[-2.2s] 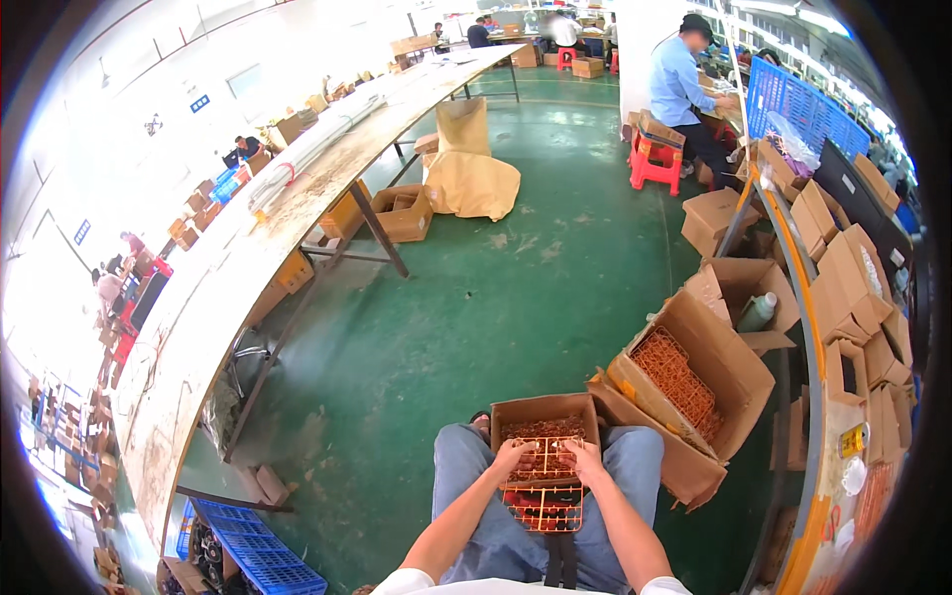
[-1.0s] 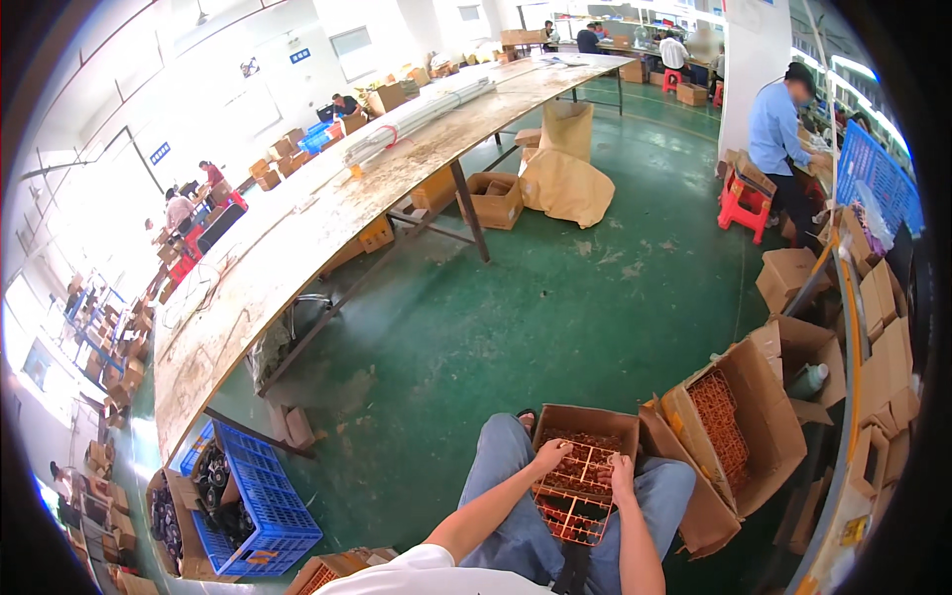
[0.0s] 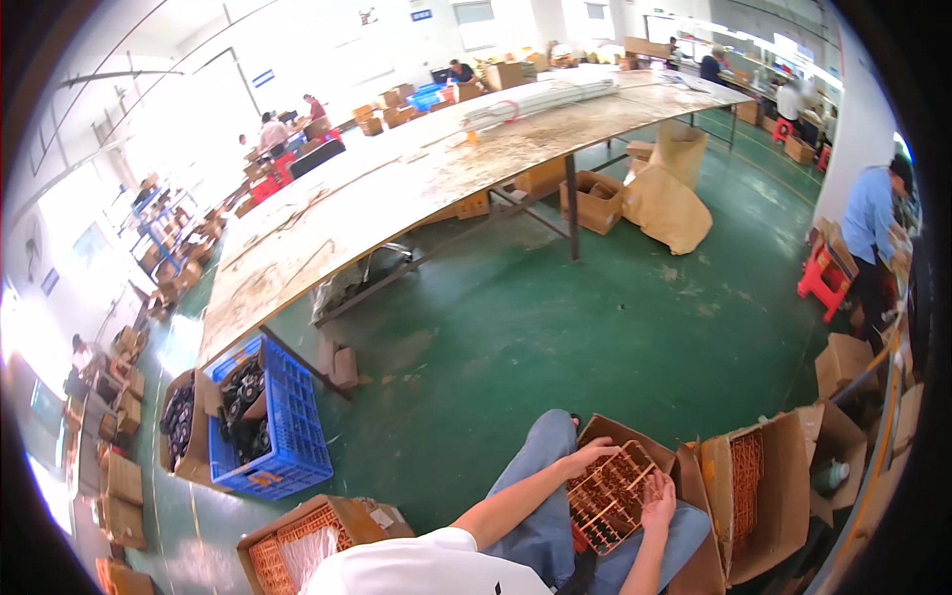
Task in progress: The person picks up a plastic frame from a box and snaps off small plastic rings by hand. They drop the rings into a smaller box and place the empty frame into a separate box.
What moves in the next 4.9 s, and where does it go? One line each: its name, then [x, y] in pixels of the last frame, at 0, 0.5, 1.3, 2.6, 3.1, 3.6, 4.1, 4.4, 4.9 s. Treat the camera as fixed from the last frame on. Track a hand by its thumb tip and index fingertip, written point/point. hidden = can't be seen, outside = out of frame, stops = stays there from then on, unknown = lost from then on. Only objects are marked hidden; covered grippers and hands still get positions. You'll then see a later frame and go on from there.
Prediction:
copper-colored plastic ring frame: [613, 497] [678, 500] hidden hidden hidden hidden hidden hidden hidden
copper-colored plastic ring frame: hidden hidden hidden [733, 494] [778, 464] [632, 467] [632, 466] [631, 469] [636, 474]
left hand: [625, 458]/[625, 454] [668, 485]/[672, 489] [588, 451]/[589, 444] [551, 434]/[557, 417] [573, 433]/[580, 413] [608, 470]/[614, 467] [606, 465]/[606, 457] [608, 474]/[612, 470] [617, 454]/[624, 457]
right hand: [676, 487]/[669, 480] [618, 545]/[667, 518] unknown

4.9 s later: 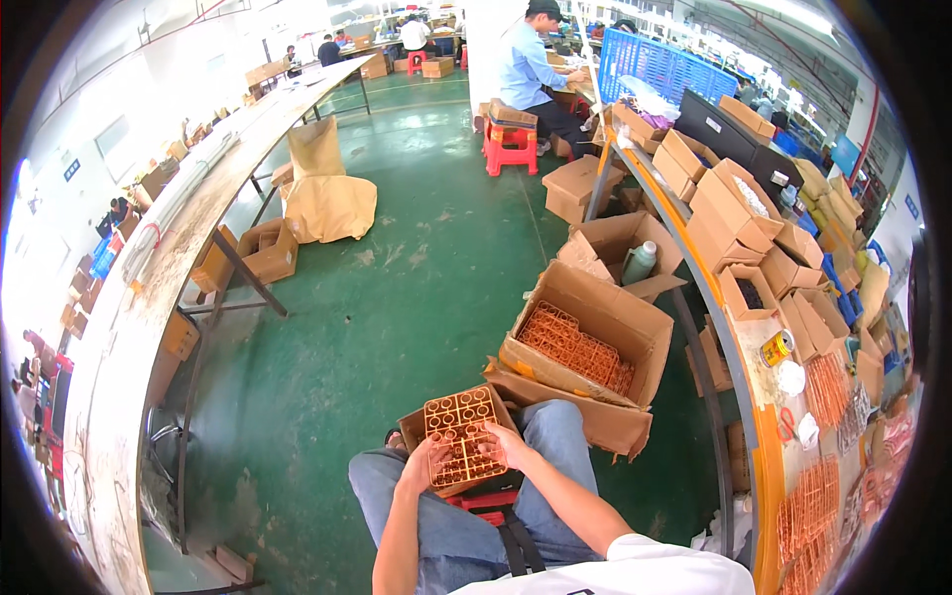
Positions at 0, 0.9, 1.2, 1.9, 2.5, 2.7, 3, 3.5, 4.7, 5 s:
copper-colored plastic ring frame: [464, 436] [465, 457] [463, 454] [466, 469] [464, 472] [467, 470] [461, 465] [467, 466] [478, 493] [484, 495]
left hand: [432, 441]/[441, 435] [447, 455]/[447, 450] [443, 457]/[445, 450] [436, 447]/[445, 445] [447, 456]/[442, 456] [443, 452]/[442, 448] [434, 455]/[435, 446] [436, 445]/[445, 441] [448, 462]/[448, 455] [453, 466]/[448, 469]
right hand: [485, 426]/[477, 428] [477, 451]/[473, 451] [479, 451]/[473, 443] [477, 440]/[474, 442] [472, 445]/[475, 444] [475, 445]/[475, 445] [474, 440]/[466, 441] [480, 444]/[476, 441] [472, 445]/[471, 447] [474, 457]/[478, 457]

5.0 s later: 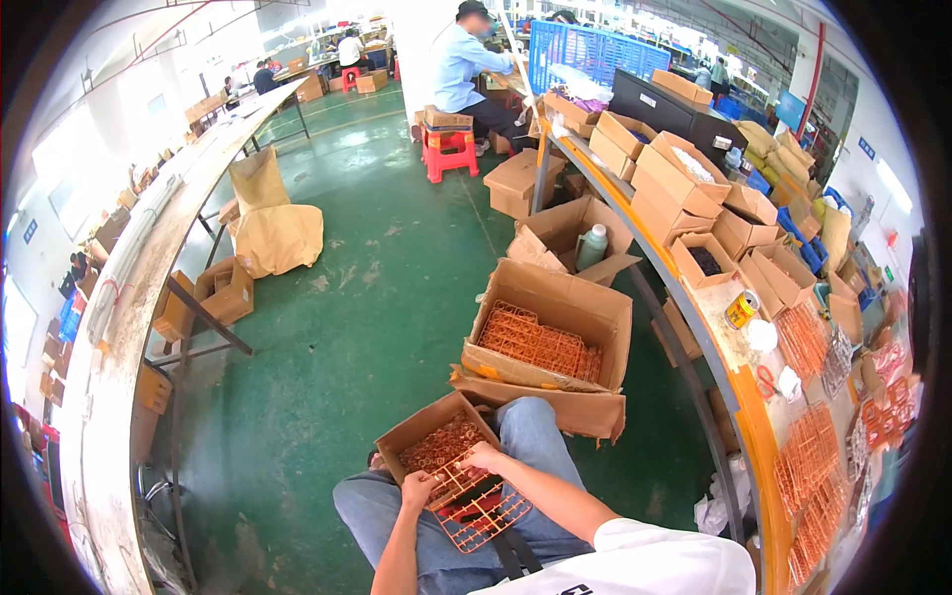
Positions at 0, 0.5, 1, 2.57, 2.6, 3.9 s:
copper-colored plastic ring frame: [473, 501] [469, 501] [458, 505] [434, 482] [428, 483] [797, 324]
left hand: [436, 477]/[432, 482] [432, 471]/[428, 468] [428, 482]/[426, 469] [384, 450]/[388, 442] [378, 449]/[384, 442] [362, 498]/[344, 486]
right hand: [455, 465]/[460, 465] [453, 453]/[453, 458] [459, 468]/[452, 468] [464, 531]/[442, 487] [465, 532]/[437, 487] [802, 343]/[805, 323]

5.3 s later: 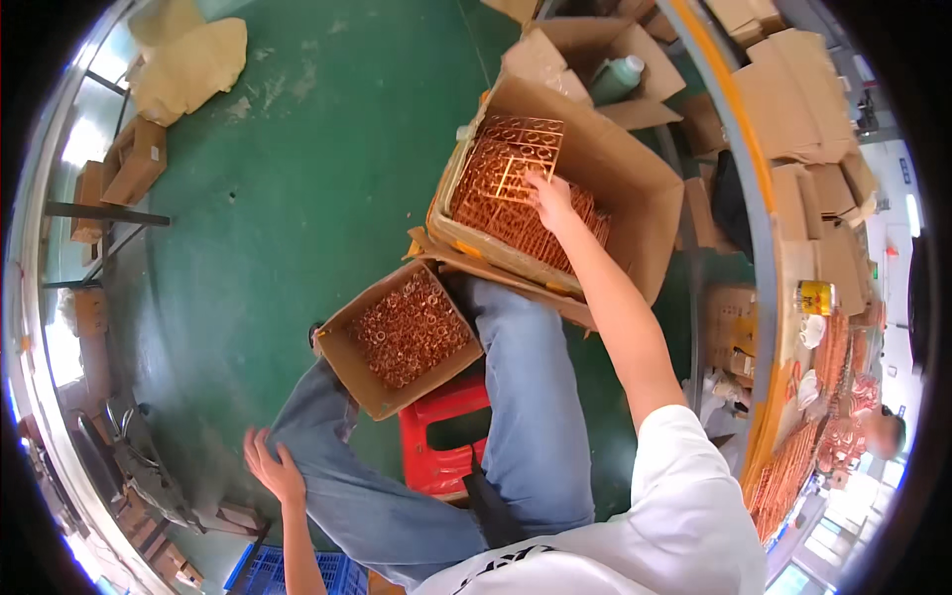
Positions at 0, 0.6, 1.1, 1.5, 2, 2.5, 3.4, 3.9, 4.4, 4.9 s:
copper-colored plastic ring frame: [518, 158] [385, 369] [385, 364] [389, 356] [386, 362] [401, 389] [401, 383] [405, 376] [404, 387] [405, 389]
left hand: [276, 448]/[267, 434] [381, 400]/[374, 388] [375, 388]/[359, 376] [373, 385]/[368, 374] [362, 386]/[362, 368] [371, 395]/[380, 382] [378, 385]/[376, 373] [376, 381]/[375, 370] [354, 387]/[367, 365] [368, 383]/[366, 372]
right hand: [527, 176]/[526, 179] [429, 383]/[426, 372] [418, 362]/[417, 367] [425, 363]/[416, 359] [418, 357]/[416, 359] [419, 362]/[410, 356] [417, 374]/[411, 375] [430, 363]/[419, 360] [431, 357]/[423, 344] [429, 358]/[428, 347]

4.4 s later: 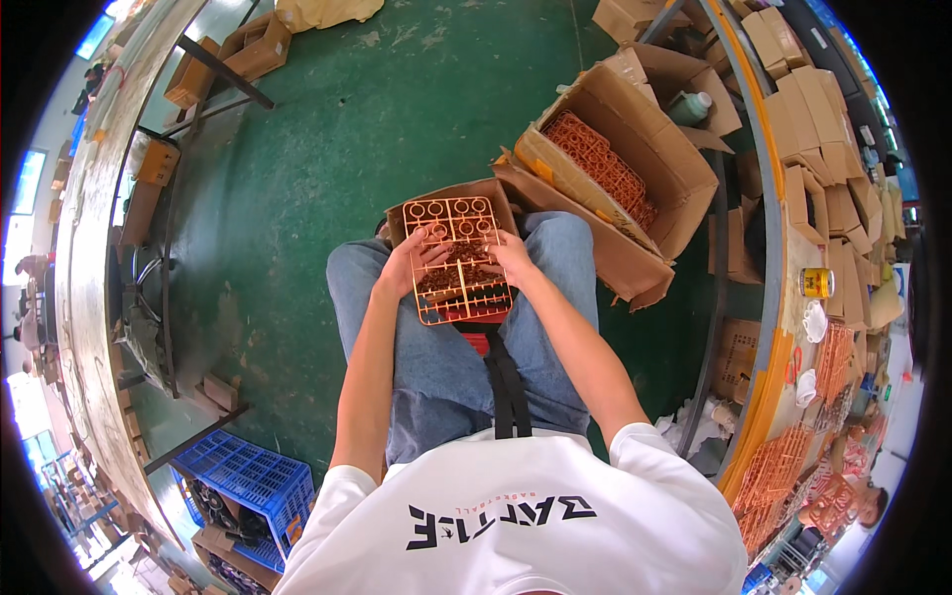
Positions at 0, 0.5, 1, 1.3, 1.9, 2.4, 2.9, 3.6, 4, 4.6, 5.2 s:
copper-colored plastic ring frame: [457, 259] [456, 263] [463, 276] [458, 276] [458, 274] [459, 272] [456, 281] [468, 302] [464, 296] [459, 292] [479, 265]
left hand: [422, 231]/[436, 225] [431, 241]/[431, 235] [441, 243]/[444, 242] [437, 249]/[439, 243] [428, 239]/[432, 231] [424, 239]/[432, 235] [413, 231]/[431, 223] [442, 251]/[438, 258] [434, 240]/[426, 238] [426, 251]/[431, 243] [415, 201]/[435, 204]
right hand: [486, 247]/[483, 235] [486, 245]/[487, 237] [476, 247]/[477, 246] [475, 240]/[473, 245] [479, 241]/[481, 223] [479, 235]/[477, 226] [485, 235]/[478, 236] [474, 251]/[476, 254] [476, 232]/[470, 236] [475, 238]/[472, 231] [476, 351]/[465, 301]

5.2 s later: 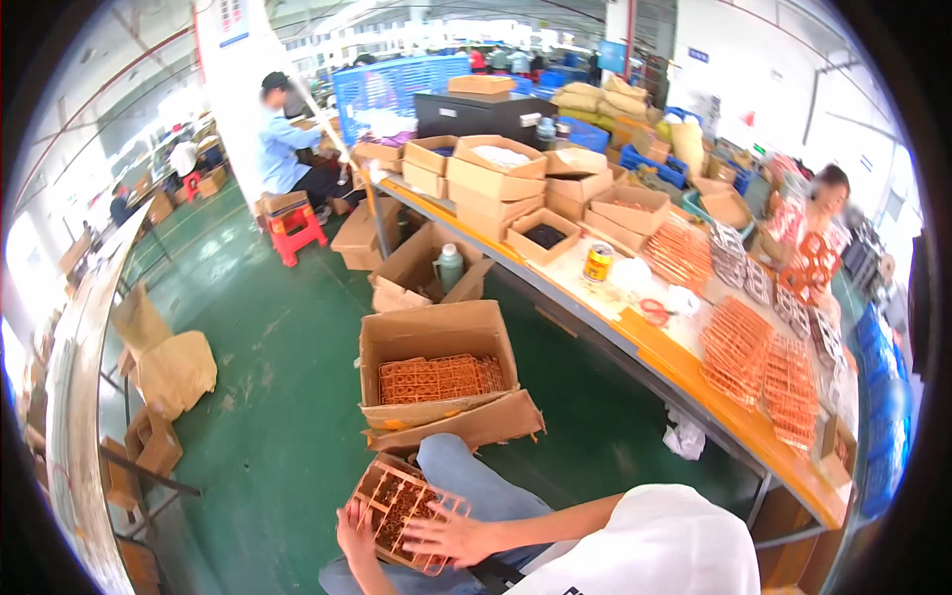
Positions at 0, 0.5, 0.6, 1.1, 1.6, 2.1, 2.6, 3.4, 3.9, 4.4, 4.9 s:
copper-colored plastic ring frame: [405, 515] [653, 386] [694, 315] hidden hidden hidden hidden hidden hidden hidden hidden
copper-colored plastic ring frame: hidden hidden hidden hidden [408, 393] [410, 372] [364, 497] [384, 506] [396, 517] stops
left hand: [337, 508]/[352, 501] [501, 399]/[501, 388] [450, 442]/[452, 435] outside [360, 592]/[339, 586] [345, 583]/[330, 575] [365, 517]/[352, 510] [384, 524]/[378, 524] [383, 528]/[378, 524] [362, 526]/[365, 523] [363, 522]/[364, 517]
right hand: [450, 560]/[407, 541] [653, 414]/[663, 394] [692, 353]/[704, 334] [622, 271]/[619, 255] [427, 400]/[442, 397] [420, 361]/[427, 366] [385, 474]/[386, 472] [403, 503]/[395, 499] [395, 501]/[395, 498] [384, 499]/[389, 503] [395, 504]/[387, 499]

